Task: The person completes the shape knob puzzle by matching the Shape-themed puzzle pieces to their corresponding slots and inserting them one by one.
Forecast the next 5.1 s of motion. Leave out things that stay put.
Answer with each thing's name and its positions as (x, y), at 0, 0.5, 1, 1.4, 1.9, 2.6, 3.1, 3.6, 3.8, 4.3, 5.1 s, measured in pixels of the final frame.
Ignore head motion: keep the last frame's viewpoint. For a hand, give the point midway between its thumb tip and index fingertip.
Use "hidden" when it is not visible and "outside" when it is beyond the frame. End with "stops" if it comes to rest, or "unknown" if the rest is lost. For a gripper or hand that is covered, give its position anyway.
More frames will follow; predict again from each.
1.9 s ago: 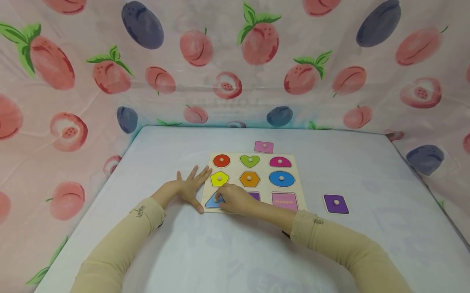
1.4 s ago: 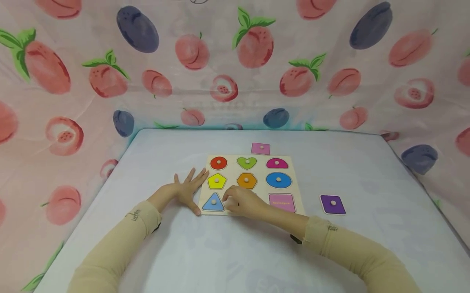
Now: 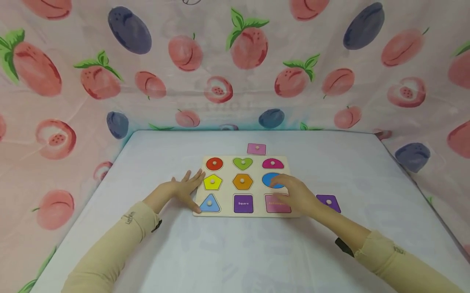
purple square knob puzzle piece: (329, 203) (329, 203) (329, 203) (329, 203) (329, 203) (328, 204) (328, 205) (325, 203) (321, 203) (311, 199) (292, 191)
right hand: (273, 191) (296, 188) (311, 192) (320, 196) (328, 201) (328, 203) (327, 204) (325, 202) (322, 201) (312, 199) (293, 192)

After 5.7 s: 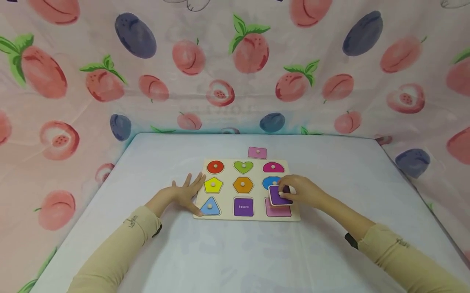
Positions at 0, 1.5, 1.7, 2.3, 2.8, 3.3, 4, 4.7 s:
purple square knob puzzle piece: (281, 195) (250, 202) (247, 204) (243, 205) stops
right hand: (281, 195) (251, 202) (248, 203) (243, 204) (242, 205) (244, 207) (244, 180) (251, 155)

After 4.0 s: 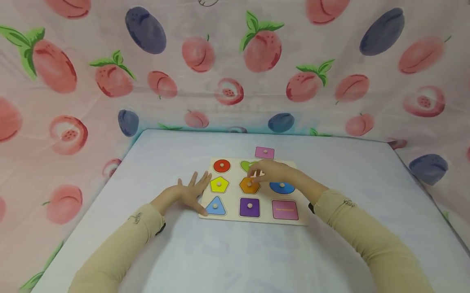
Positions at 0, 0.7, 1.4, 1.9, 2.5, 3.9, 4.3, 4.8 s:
pink rectangle knob puzzle piece: (264, 153) (264, 153) (264, 154) (264, 153) (269, 148) (285, 196) (286, 207) (285, 209)
right hand: (251, 181) (259, 156) (266, 152) (269, 150) (273, 147) (286, 196) (288, 206) (286, 208)

